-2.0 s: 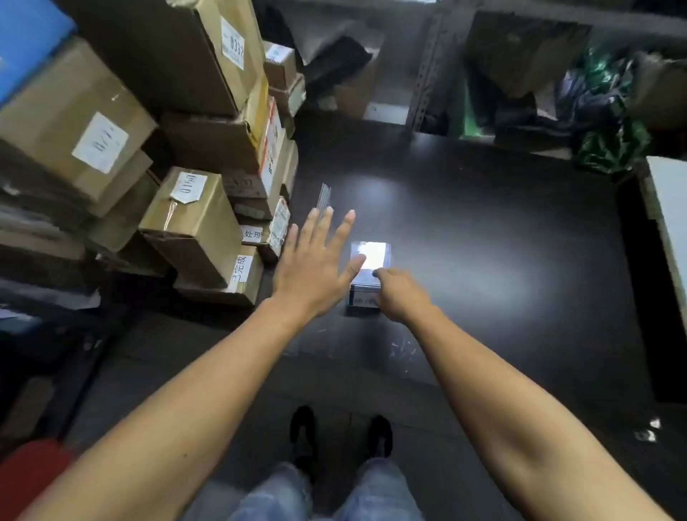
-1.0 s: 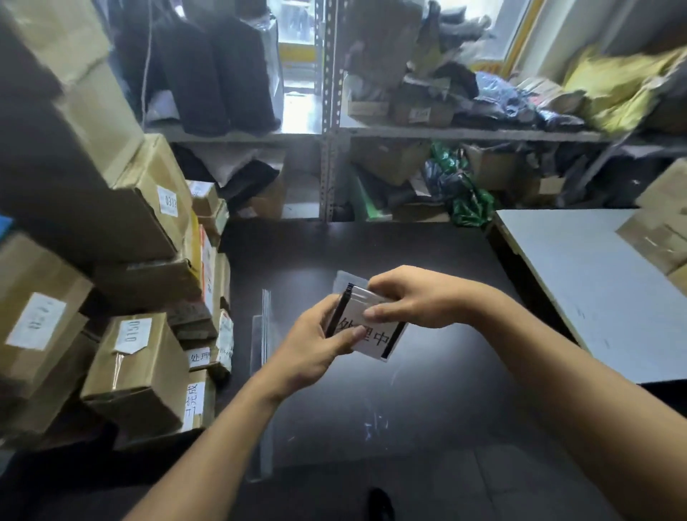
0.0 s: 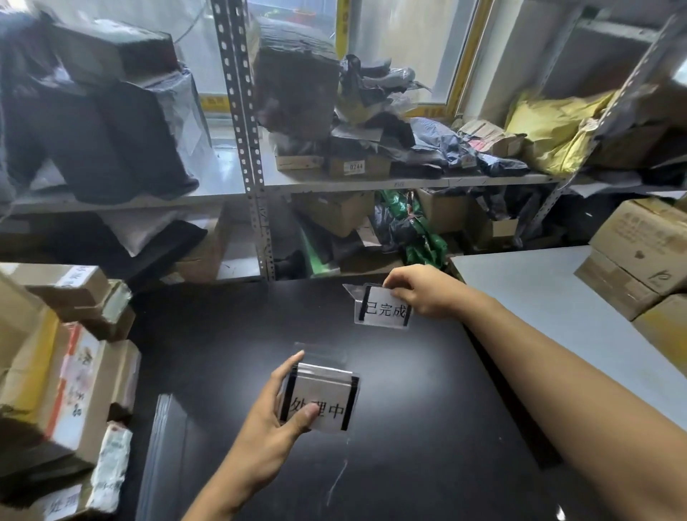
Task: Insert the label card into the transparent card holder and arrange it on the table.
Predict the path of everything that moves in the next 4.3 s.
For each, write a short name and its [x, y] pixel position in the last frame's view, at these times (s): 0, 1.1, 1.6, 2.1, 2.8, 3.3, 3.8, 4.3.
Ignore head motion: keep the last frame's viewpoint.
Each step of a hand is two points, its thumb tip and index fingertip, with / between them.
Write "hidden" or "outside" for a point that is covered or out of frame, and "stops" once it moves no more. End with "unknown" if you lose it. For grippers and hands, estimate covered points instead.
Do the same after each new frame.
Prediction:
clear card holder labeled 处理中: [320, 401] [370, 313] [354, 310] [292, 391] [297, 380] [296, 373] [310, 359] [315, 311]
clear card holder labeled 已完成: [384, 307] [402, 306] hidden hidden hidden hidden hidden [407, 306]
clear card holder labeled 异常件: hidden hidden hidden [317, 337] [335, 296] [314, 321] [337, 322] [354, 301]
left hand: [319, 408]/[306, 356] [373, 316]/[368, 304] [356, 311]/[349, 299] [290, 391]/[270, 334] [296, 385]/[277, 325] [293, 375]/[273, 310] [307, 359]/[292, 307] [313, 314]/[294, 278]
right hand: [392, 290]/[382, 290] [417, 306]/[405, 296] [359, 270]/[350, 295] [325, 325]/[316, 327] [344, 319]/[346, 263] [333, 312]/[339, 283] [350, 301]/[346, 298] [363, 288]/[361, 287]

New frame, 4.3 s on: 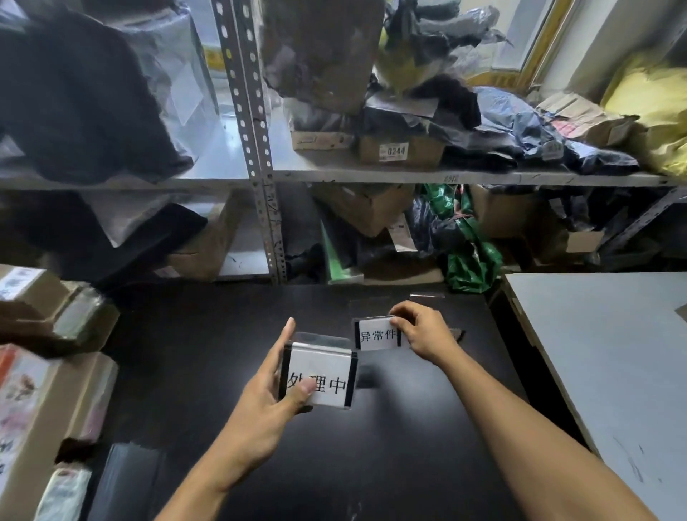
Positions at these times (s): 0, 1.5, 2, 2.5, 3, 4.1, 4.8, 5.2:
clear card holder labeled 处理中: [319, 376] [289, 365] outside outside outside [109, 512] [214, 358] [210, 365]
clear card holder labeled 待处理: hidden hidden [175, 491] outside outside [245, 368] [288, 333] [287, 335]
left hand: [316, 380]/[293, 320] [289, 370]/[264, 315] outside/[133, 424] outside outside [109, 519]/[131, 466] [210, 366]/[214, 348] [210, 367]/[211, 354]
right hand: [392, 319]/[389, 316] [317, 303]/[301, 307] [185, 435]/[182, 452] [143, 484]/[114, 473] [119, 499]/[103, 500] [274, 341]/[274, 333] [304, 319]/[301, 318] [304, 324]/[301, 322]

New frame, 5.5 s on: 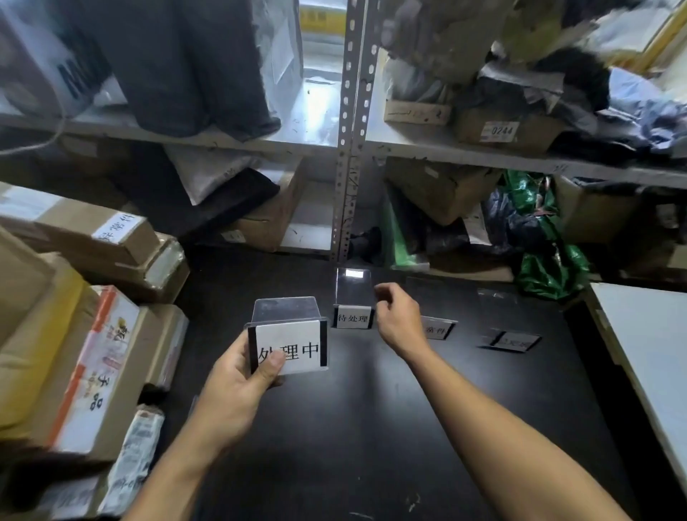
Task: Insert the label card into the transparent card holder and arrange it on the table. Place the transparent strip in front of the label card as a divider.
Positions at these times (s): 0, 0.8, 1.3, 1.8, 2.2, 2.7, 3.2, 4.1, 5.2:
clear card holder labeled 处理中: [288, 345] [228, 435] [263, 332] [288, 309] stops
long transparent divider strip: hidden hidden hidden hidden hidden hidden hidden outside [247, 439]
left hand: [290, 349]/[284, 332] [191, 444]/[177, 413] [229, 331]/[234, 324] [264, 306]/[266, 305] [265, 307]/[266, 307] [249, 302]/[249, 293] [158, 396]/[167, 384] outside outside/[244, 513]
right hand: [384, 302]/[375, 290] [281, 427]/[281, 418] [296, 339]/[293, 337] [308, 308]/[308, 308] [307, 312]/[309, 313] [313, 316]/[310, 310] [209, 419]/[207, 416] outside [251, 457]/[252, 461]

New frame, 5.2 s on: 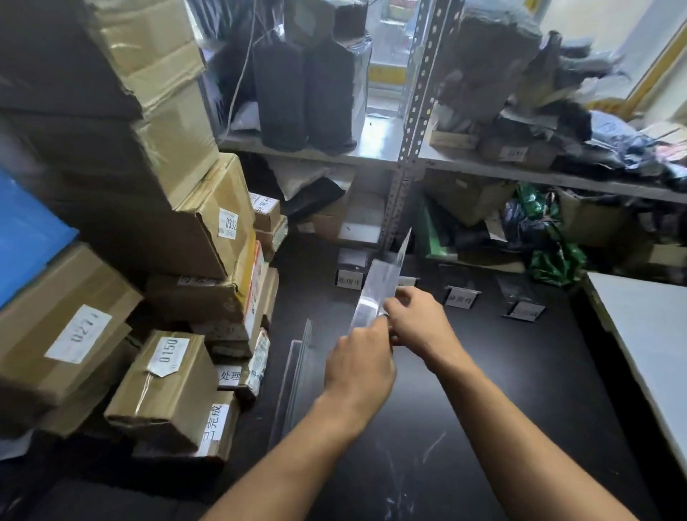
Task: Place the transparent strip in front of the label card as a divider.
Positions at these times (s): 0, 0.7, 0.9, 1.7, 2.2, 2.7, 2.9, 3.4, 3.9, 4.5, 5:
long transparent divider strip: [376, 301] [369, 336] [368, 333] [368, 343] [371, 336] stops
long transparent divider strip: hidden hidden hidden hidden [291, 403] [284, 412] [277, 410] [306, 352] [358, 416] [362, 456] [357, 469]
left hand: [379, 333]/[384, 323] [377, 335]/[386, 336] [378, 326]/[385, 329] [316, 349]/[300, 331] [289, 420]/[290, 419] [266, 410]/[270, 405] [254, 400]/[260, 393] [288, 363]/[294, 353] [356, 414]/[356, 389] [373, 446]/[370, 421] [371, 449]/[371, 408]
right hand: [386, 299]/[382, 306] [385, 314]/[380, 319] [385, 308]/[380, 312] [363, 319]/[362, 320] [315, 402]/[318, 410] [303, 404]/[305, 413] [301, 397]/[305, 412] [332, 310]/[319, 333] [390, 360]/[379, 373] [370, 386]/[366, 382] [366, 389]/[372, 372]

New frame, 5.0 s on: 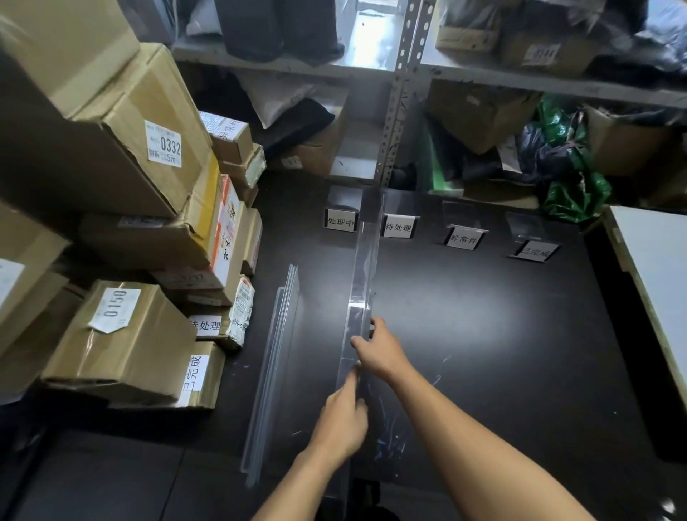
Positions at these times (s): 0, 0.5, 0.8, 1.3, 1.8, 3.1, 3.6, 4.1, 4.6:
long transparent divider strip: hidden hidden hidden hidden [275, 361] [449, 288] [436, 280] [434, 282] [432, 287]
left hand: [359, 398]/[361, 357] [376, 389]/[351, 348] [363, 368]/[342, 331] [276, 372]/[243, 347] [258, 394]/[265, 377] [474, 303]/[490, 272] [457, 294]/[466, 278] [460, 289]/[451, 260] [274, 309]/[259, 287]
right hand: [356, 337]/[364, 319] [355, 336]/[362, 326] [357, 324]/[382, 317] [298, 327]/[307, 310] [261, 355]/[279, 345] [463, 260]/[453, 248] [453, 262]/[440, 253] [446, 261]/[443, 252] [367, 257]/[363, 246]

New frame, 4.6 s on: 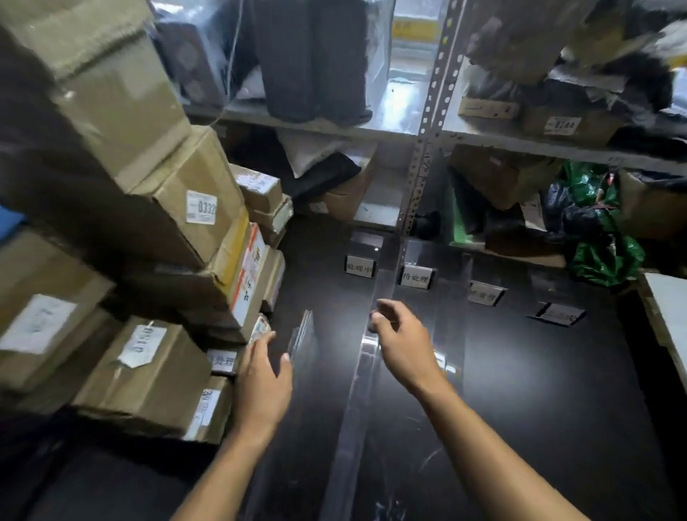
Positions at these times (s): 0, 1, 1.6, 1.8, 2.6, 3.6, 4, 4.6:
long transparent divider strip: hidden [255, 397] [378, 363] [430, 407] [428, 489] [436, 507] stops
left hand: [283, 355]/[272, 333] [235, 413]/[240, 380] [380, 401]/[385, 343] [452, 464]/[457, 398] [447, 508]/[443, 454] [446, 446]/[423, 397] [270, 362]/[275, 341] [271, 442]/[269, 438]
right hand: [375, 315]/[373, 302] [274, 410]/[292, 401] [395, 332]/[399, 303] [447, 375]/[440, 355] [476, 413]/[472, 412] [465, 374]/[487, 365] [380, 317]/[388, 296] [275, 388]/[280, 404]

